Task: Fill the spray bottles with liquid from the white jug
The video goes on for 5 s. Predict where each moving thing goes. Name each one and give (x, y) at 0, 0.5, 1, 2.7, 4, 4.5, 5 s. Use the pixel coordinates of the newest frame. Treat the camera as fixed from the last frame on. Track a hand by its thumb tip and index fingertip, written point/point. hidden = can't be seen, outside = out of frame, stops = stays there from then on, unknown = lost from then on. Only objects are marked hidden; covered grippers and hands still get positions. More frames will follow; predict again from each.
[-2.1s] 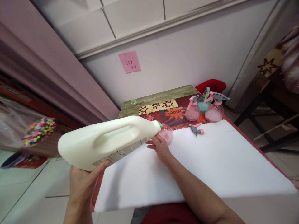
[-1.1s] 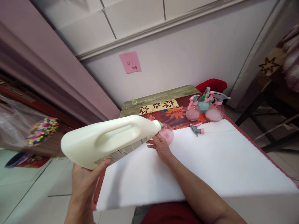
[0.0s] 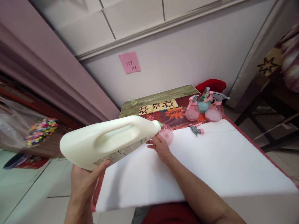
left hand: (115, 156)/(102, 144) (115, 155)/(102, 144) (114, 155)/(102, 146) (111, 159)/(99, 151) unknown

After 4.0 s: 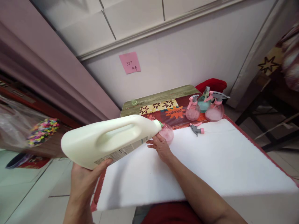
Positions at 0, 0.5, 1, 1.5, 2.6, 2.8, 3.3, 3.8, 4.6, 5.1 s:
right hand: (153, 136)/(149, 134) (153, 136)/(149, 134) (153, 136)/(149, 134) (152, 136)/(149, 134) (142, 153)/(143, 146) stops

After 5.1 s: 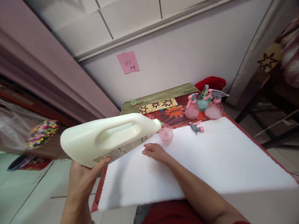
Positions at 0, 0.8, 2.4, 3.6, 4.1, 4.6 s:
right hand: (142, 153)/(143, 146) (142, 153)/(143, 146) (142, 153)/(143, 146) (150, 139)/(148, 136) (150, 141)/(147, 137) (149, 144)/(145, 136)

